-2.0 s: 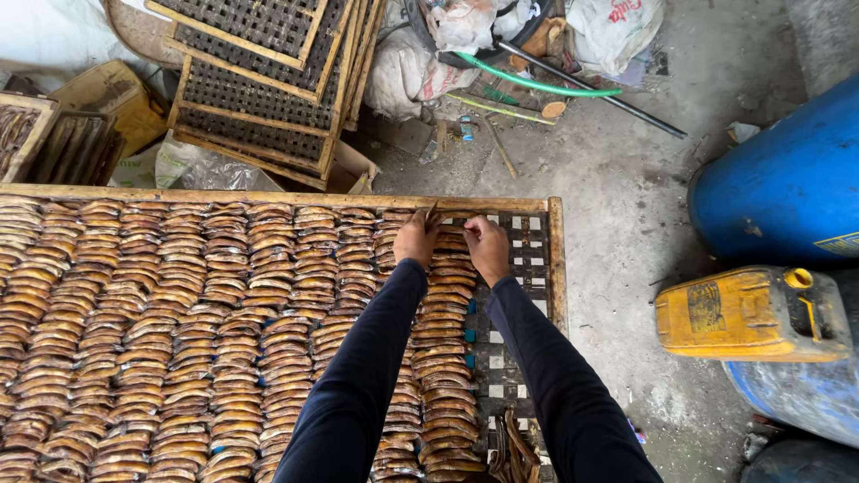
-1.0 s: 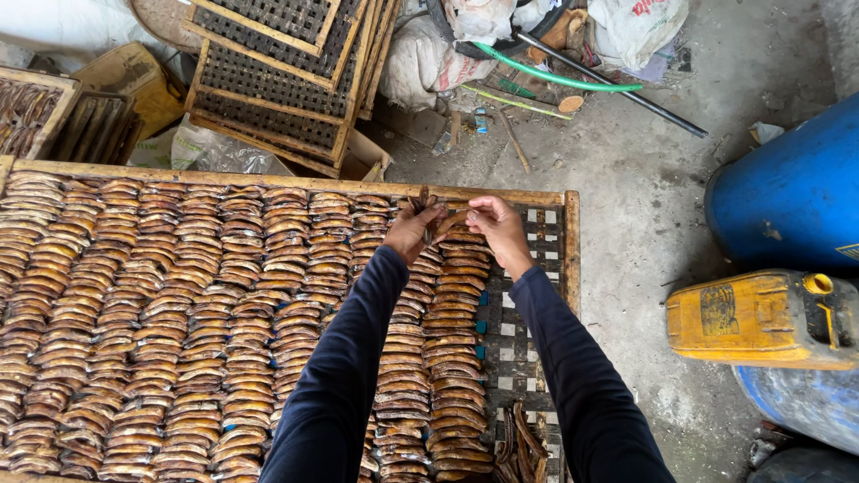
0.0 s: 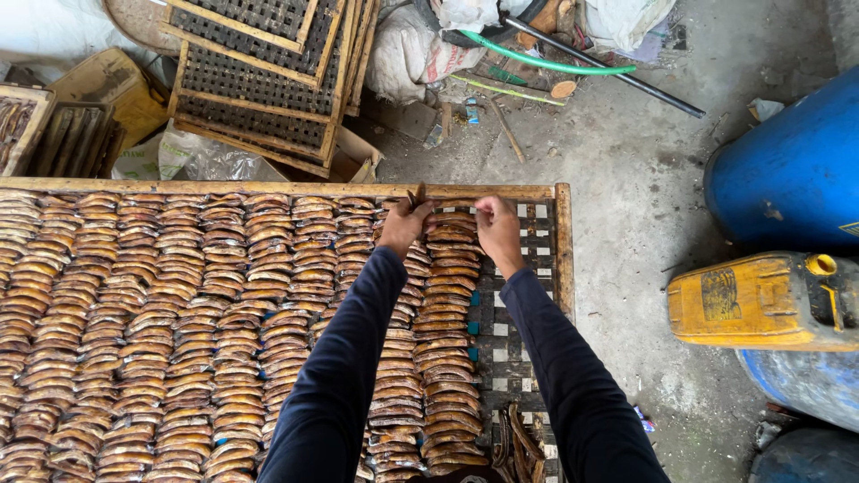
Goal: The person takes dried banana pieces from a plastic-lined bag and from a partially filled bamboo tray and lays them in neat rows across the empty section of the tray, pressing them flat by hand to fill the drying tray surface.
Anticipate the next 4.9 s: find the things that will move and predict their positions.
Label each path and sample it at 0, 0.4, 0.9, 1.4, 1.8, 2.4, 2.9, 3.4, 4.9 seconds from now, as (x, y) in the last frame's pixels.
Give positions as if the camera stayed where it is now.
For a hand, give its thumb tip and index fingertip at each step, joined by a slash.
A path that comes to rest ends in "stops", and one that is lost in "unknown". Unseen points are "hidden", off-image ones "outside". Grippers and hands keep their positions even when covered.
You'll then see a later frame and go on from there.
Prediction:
bunch of dried banana pieces: (416, 199) (416, 195) (432, 196) (452, 224) (469, 189) (479, 182) hidden hidden hidden
dried banana piece: hidden hidden hidden hidden (485, 196) (504, 200) hidden hidden (509, 211)
left hand: (432, 203)/(432, 203) (436, 206)/(434, 200) (437, 198)/(430, 189) (454, 193)/(472, 218) (465, 199)/(468, 201) (478, 187)/(473, 189) (501, 211)/(502, 201) (489, 214)/(490, 205) (505, 466)/(520, 443)
right hand: (477, 209)/(477, 202) (454, 202)/(453, 194) (467, 208)/(466, 201) (465, 199)/(465, 190) (496, 199)/(498, 193) (532, 204)/(526, 198) (515, 198)/(520, 196) (526, 209)/(531, 205) outside/(541, 451)

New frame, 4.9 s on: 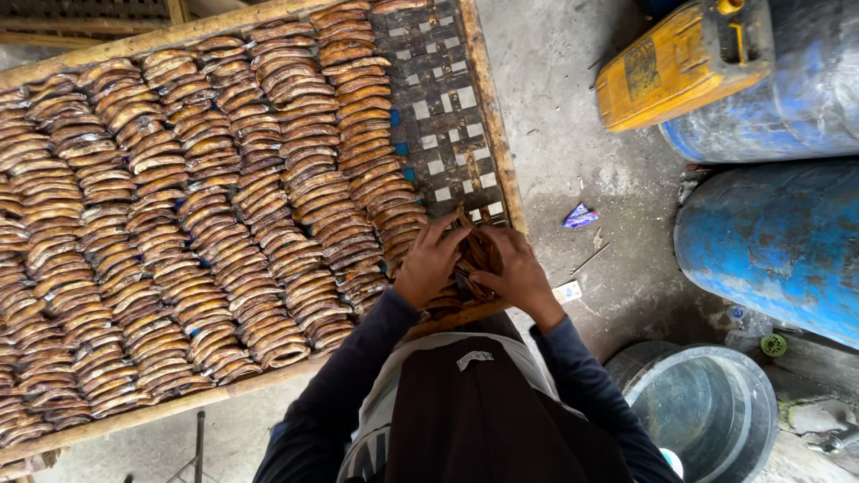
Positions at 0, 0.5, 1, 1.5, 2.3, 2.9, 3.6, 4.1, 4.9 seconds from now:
bunch of dried banana pieces: (472, 248) (484, 269) (480, 260) (444, 236) (399, 132) outside outside (357, 3) (373, 11)
dried banana piece: hidden hidden hidden hidden (439, 102) (401, 2) outside hidden hidden
left hand: (460, 255)/(467, 230) (460, 250)/(476, 234) (467, 242)/(486, 245) (419, 212)/(454, 208) (413, 125)/(414, 123) (381, 2)/outside outside (387, 6)/(378, 5) (385, 24)/(366, 2)
right hand: (479, 275)/(487, 230) (502, 276)/(511, 256) (489, 251)/(492, 232) (467, 217)/(450, 203) (455, 92)/(457, 86) outside outside outside (420, 5)/outside

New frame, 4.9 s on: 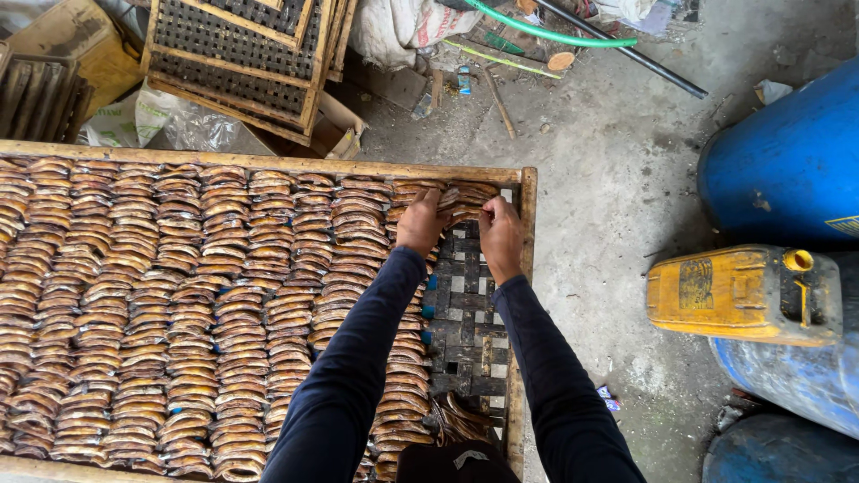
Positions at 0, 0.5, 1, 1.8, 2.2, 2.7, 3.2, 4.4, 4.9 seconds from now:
bunch of dried banana pieces: (443, 201) (443, 198) (444, 203) (427, 243) (422, 229) (422, 233) (430, 247) (428, 228) (424, 228)
left hand: (450, 213)/(440, 194) (441, 209)/(435, 191) (442, 219)/(434, 193) (427, 220)/(449, 227) (441, 236)/(441, 228) (432, 236)/(433, 233) (431, 239)/(437, 236) (422, 202)/(442, 214) (437, 237)/(436, 230)
right hand: (483, 210)/(488, 208) (487, 213)/(490, 207) (485, 216)/(487, 213) (437, 250)/(442, 233) (458, 237)/(460, 230) (518, 192)/(519, 186) (464, 216)/(468, 203) (459, 225)/(465, 209) (466, 229)/(471, 220)

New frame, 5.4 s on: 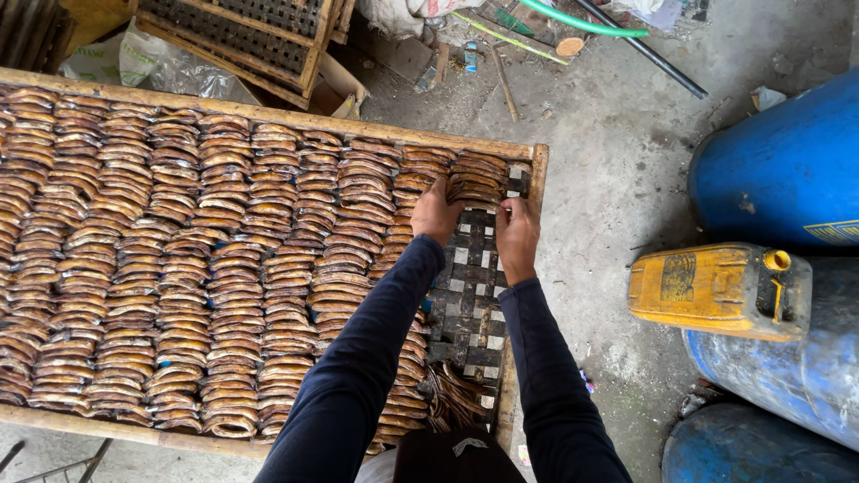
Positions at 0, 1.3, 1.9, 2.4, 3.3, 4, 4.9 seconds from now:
bunch of dried banana pieces: hidden hidden hidden hidden hidden (446, 404) (467, 388)
left hand: (462, 203)/(445, 184) (444, 207)/(444, 208) (459, 212)/(457, 214) (467, 251)/(470, 253) (445, 221)/(441, 217) (415, 394)/(416, 382) (449, 399)/(457, 377)
right hand: (501, 207)/(506, 205) (498, 222)/(502, 219) (491, 218)/(498, 218) (470, 232)/(467, 222) (522, 248)/(519, 242) (439, 434)/(467, 389) (465, 398)/(478, 386)

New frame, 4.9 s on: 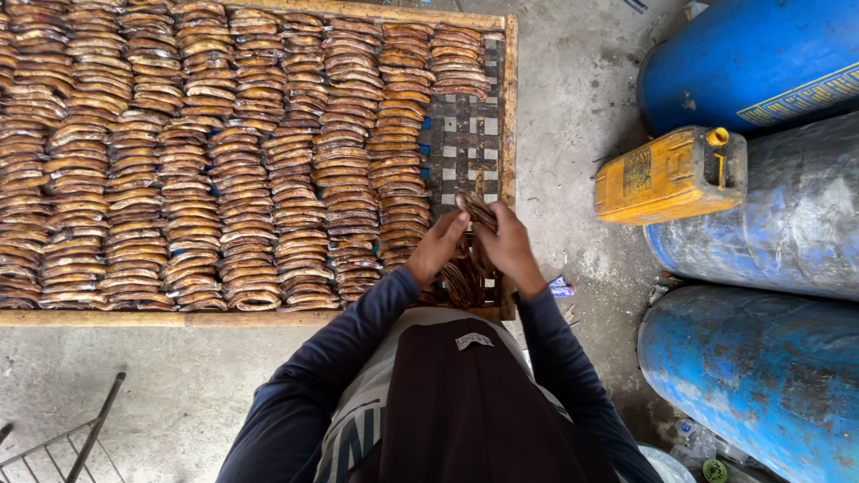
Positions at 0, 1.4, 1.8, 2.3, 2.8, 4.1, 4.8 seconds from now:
bunch of dried banana pieces: (475, 215) (408, 199) (384, 213) (375, 221) (385, 204) (376, 189) (362, 209)
dried banana piece: hidden hidden (460, 174) (449, 87) (457, 80) (456, 83) hidden
dried banana piece: hidden hidden hidden hidden hidden (441, 162) (440, 98)
left hand: (463, 218)/(464, 217) (419, 201)/(425, 192) (391, 202)/(389, 192) (382, 214)/(379, 204) (393, 203)/(393, 188) (395, 187)/(387, 174) (378, 206)/(372, 199)
right hand: (475, 221)/(485, 212) (429, 212)/(433, 204) (468, 158)/(468, 152) (463, 82)/(466, 77) (474, 78)/(481, 71) (443, 155)/(445, 148) (445, 92)/(441, 89)

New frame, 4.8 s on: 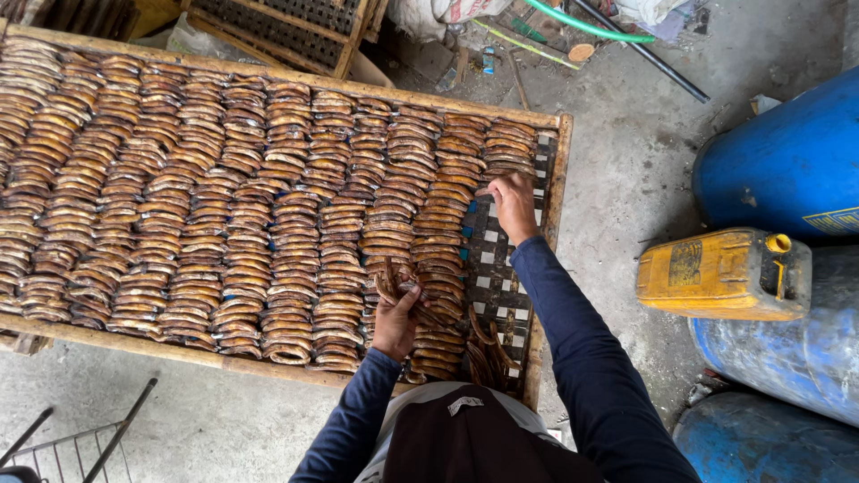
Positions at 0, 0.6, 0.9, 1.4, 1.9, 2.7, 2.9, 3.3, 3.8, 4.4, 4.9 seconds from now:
bunch of dried banana pieces: (400, 288) (413, 268) (417, 254) (464, 198) (479, 180) (454, 204) (446, 210) (452, 208) (455, 213) (469, 231) (448, 208)
dried banana piece: hidden hidden (458, 248) (499, 210) (503, 191) (503, 195) (503, 195) (503, 195) hidden hidden hidden
dried banana piece: hidden hidden hidden hidden hidden (472, 218) (494, 219) (485, 209) (493, 200) hidden hidden
left hand: (414, 289)/(410, 279) (422, 271)/(429, 263) (432, 254)/(430, 245) (481, 207)/(476, 203) (486, 186)/(475, 183) (449, 195)/(468, 196) (454, 208)/(463, 209) (467, 207)/(467, 206) (462, 209)/(468, 208) (470, 215)/(484, 220) (466, 207)/(463, 207)
right hand: (494, 188)/(491, 185) (434, 279)/(444, 265) (477, 247)/(476, 242) (514, 210)/(516, 204) (520, 194)/(521, 189) (471, 228)/(474, 213) (489, 223)/(490, 212) (492, 237)/(497, 227) (503, 205)/(502, 199) (485, 211)/(484, 197) (493, 217)/(500, 214)

